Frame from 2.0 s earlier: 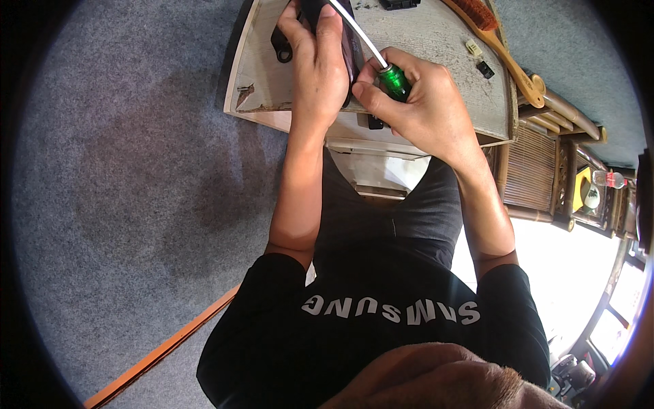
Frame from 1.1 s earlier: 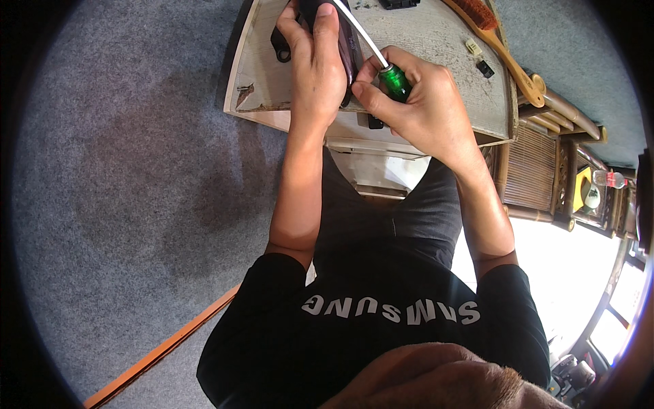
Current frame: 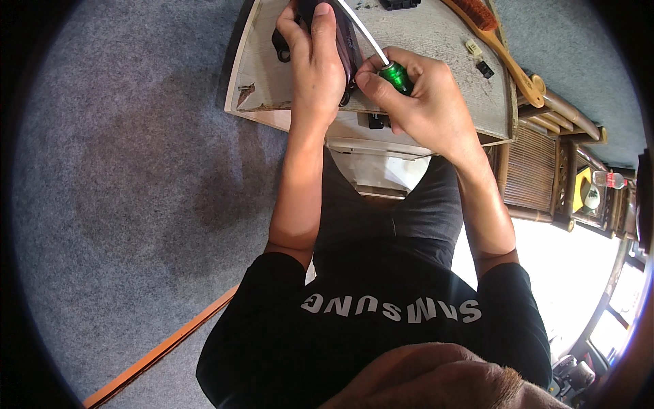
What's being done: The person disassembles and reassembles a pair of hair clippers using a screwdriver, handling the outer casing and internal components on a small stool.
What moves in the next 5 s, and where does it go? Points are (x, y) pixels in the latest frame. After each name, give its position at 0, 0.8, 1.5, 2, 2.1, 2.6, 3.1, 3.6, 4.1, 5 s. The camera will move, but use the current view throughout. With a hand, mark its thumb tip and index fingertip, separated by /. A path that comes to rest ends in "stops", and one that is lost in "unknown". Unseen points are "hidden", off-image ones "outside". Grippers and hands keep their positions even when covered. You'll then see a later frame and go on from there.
green-handled screwdriver: (378, 51) (465, 45) (450, 87) (445, 89) (445, 89) (445, 91) (446, 92) (448, 93) stops
dark maroon hair clipper body: (336, 36) (337, 31) (342, 27) (345, 27) (345, 27) (345, 28) (347, 29) stops
left hand: (315, 12)/(309, 4) (319, 12)/(324, 11) (340, 3)/outside (344, 4)/outside (344, 4)/outside (343, 3)/outside (351, 6)/outside (357, 9)/outside stops
right hand: (364, 83)/(371, 84) (475, 80)/(467, 49) (471, 113)/(461, 89) (465, 114)/(457, 90) (466, 116)/(456, 91) (464, 115)/(455, 91) (466, 117)/(456, 93) (465, 118)/(455, 92) (483, 107)/(492, 90) (472, 110)/(484, 94)

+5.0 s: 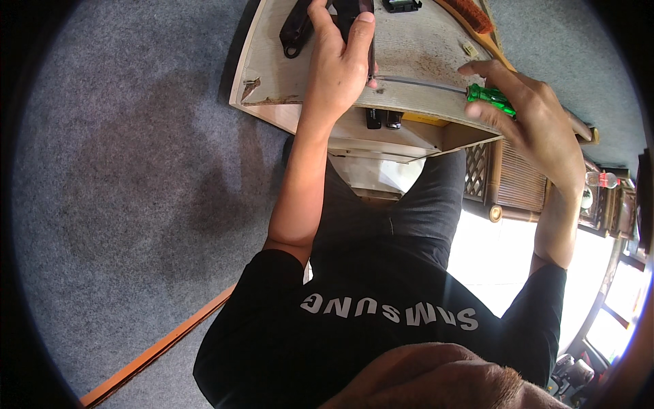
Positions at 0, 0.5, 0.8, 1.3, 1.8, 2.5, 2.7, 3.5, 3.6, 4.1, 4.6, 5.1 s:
right hand: (469, 106)/(480, 91) (467, 102)/(473, 81) (468, 101)/(482, 82) (468, 107)/(483, 83) (472, 104)/(481, 79) (470, 103)/(482, 87) (473, 99)/(485, 79) (473, 111)/(481, 90) (473, 107)/(483, 86) (470, 112)/(479, 85) (469, 107)/(483, 91) (470, 108)/(484, 97)

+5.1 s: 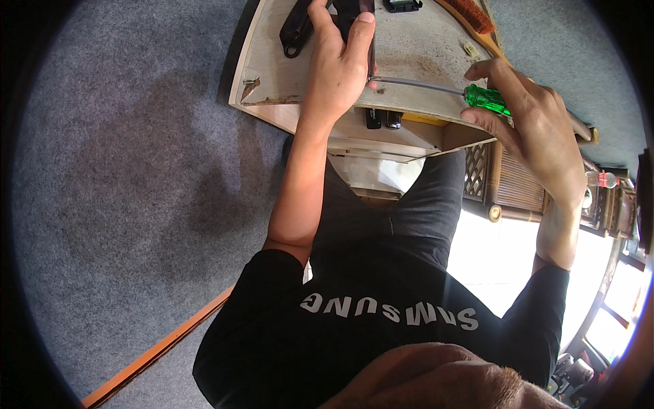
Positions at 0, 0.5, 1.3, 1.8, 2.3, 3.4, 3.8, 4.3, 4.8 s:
right hand: (472, 110)/(485, 99) (466, 113)/(477, 101) (467, 100)/(485, 81) (466, 106)/(484, 85) (471, 105)/(487, 91) (475, 93)/(489, 78) (467, 111)/(478, 97) (460, 108)/(479, 90) (457, 104)/(480, 90)

